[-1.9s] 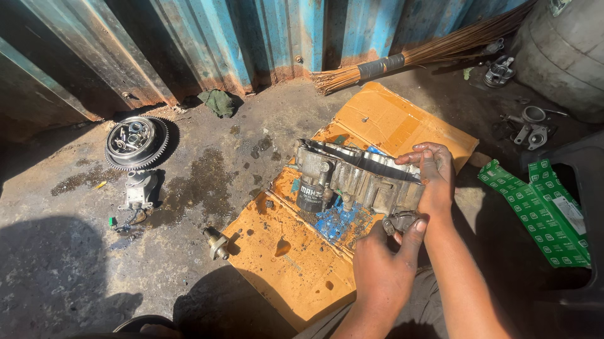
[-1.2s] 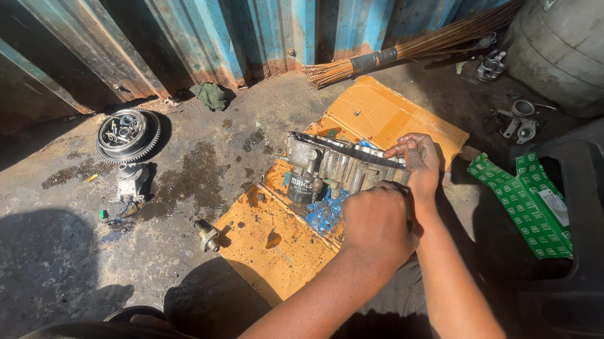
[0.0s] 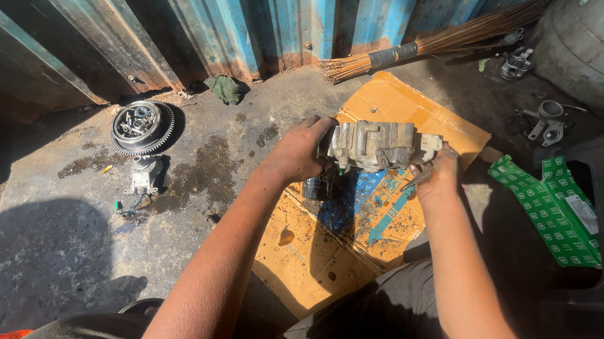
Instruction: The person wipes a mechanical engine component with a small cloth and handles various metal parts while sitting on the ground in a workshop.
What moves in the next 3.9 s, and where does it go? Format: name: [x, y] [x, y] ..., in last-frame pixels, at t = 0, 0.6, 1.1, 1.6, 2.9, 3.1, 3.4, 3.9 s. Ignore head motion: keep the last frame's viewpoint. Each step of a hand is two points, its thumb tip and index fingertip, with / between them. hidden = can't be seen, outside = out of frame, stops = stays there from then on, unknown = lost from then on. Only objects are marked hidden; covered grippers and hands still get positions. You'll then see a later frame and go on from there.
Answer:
grey engine casing with black oil filter: [371, 151] [369, 127] stops
flat metal scraper blade: [415, 181] [357, 178] [354, 152] [339, 159] [373, 166] [381, 171] [373, 165] [369, 162]
left hand: [326, 167]/[332, 122] [331, 123]/[341, 98] [328, 123]/[344, 95] [328, 120]/[340, 96] stops
right hand: [450, 139]/[434, 134] [358, 186]/[351, 169] [354, 150]/[355, 161] [344, 152]/[337, 164] [375, 167]/[374, 170] [381, 173]/[379, 174] [374, 164]/[369, 169] [369, 162]/[363, 169]

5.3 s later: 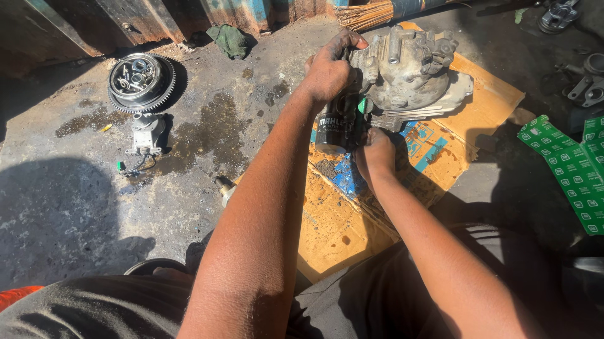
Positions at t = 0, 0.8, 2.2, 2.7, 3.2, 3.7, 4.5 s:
flat metal scraper blade: [364, 135] [366, 135] [371, 134] [375, 123] stops
right hand: [360, 148]/[359, 145] [367, 134]/[358, 136] [371, 133]/[368, 143] [381, 127]/[382, 125] [384, 127]/[383, 125] [378, 128]/[376, 120] [377, 124]/[378, 120]

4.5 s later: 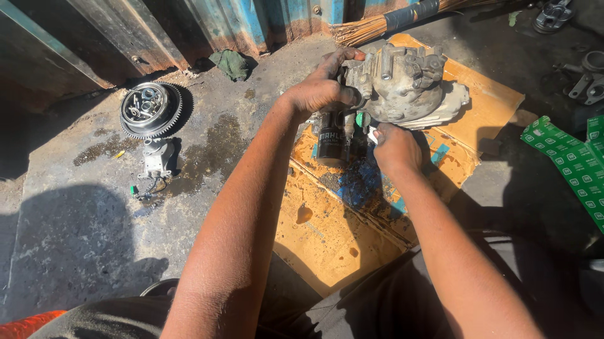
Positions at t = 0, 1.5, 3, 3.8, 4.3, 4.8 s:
flat metal scraper blade: [373, 135] [365, 142] [363, 139] [357, 154] [334, 171] [336, 174]
left hand: [351, 101]/[360, 57] [347, 62]/[342, 56] [345, 59]/[334, 46] stops
right hand: [375, 133]/[376, 128] [360, 154]/[361, 140] [367, 143]/[367, 143] [369, 166]/[368, 165] [338, 172]/[333, 181] [342, 182]/[333, 175]

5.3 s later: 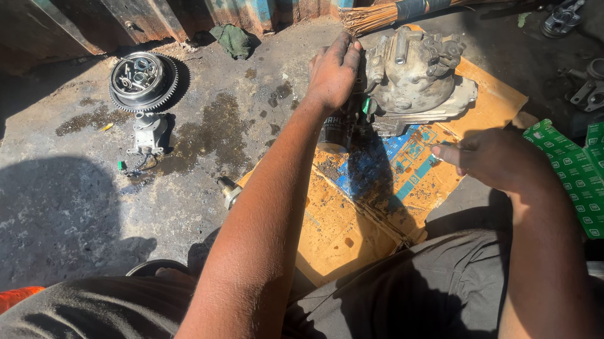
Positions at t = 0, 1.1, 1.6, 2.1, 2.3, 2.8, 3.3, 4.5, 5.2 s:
flat metal scraper blade: [445, 148] [409, 144] [392, 134] [395, 131] [394, 133] [395, 134] [402, 130] [399, 129] [384, 131]
right hand: [439, 153]/[457, 162] [413, 144]/[411, 151] [393, 137]/[393, 140] [391, 145]/[395, 135] [384, 143]/[391, 141] [389, 148]/[396, 141] [392, 145]/[403, 138] [393, 137]/[395, 135] [381, 144]/[387, 137]

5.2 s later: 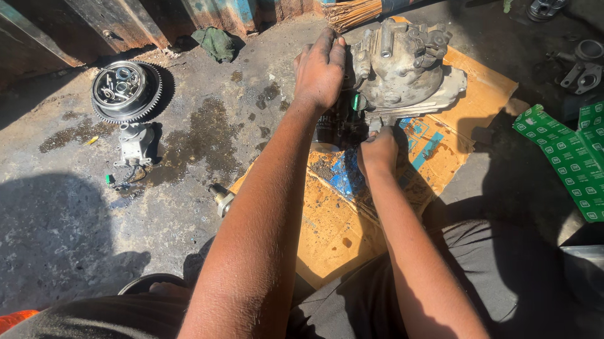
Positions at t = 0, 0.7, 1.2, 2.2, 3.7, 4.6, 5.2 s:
flat metal scraper blade: [375, 127] [379, 129] [385, 127] [382, 130] [389, 127] [393, 123] [392, 124]
right hand: [373, 140]/[379, 133] [370, 143]/[377, 140] [376, 141]/[382, 137] [381, 139]/[385, 136] [393, 131]/[387, 132] [395, 128]/[389, 128] [395, 125]/[386, 134]

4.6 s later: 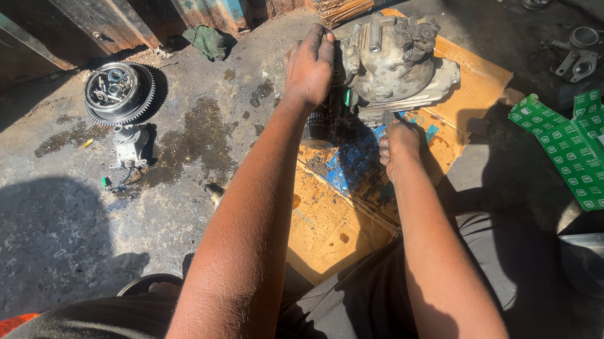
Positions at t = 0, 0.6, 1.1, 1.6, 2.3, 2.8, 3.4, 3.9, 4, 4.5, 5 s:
flat metal scraper blade: [389, 120] [388, 120] [385, 116] [376, 119] [387, 122] [387, 121] [387, 123] [380, 124] [372, 124] stops
left hand: [329, 37]/[320, 25] [328, 37]/[316, 22] [325, 38]/[324, 38] [328, 40]/[316, 27] [327, 37]/[314, 28] [328, 38]/[317, 30] stops
right hand: [391, 125]/[385, 125] [390, 122]/[382, 131] [389, 116]/[381, 128] [380, 119]/[371, 133] [389, 125]/[379, 133] [390, 124]/[379, 132] [387, 121]/[379, 130] [380, 127]/[379, 135] [371, 130]/[374, 133] [372, 132]/[375, 136] [369, 130]/[370, 136]

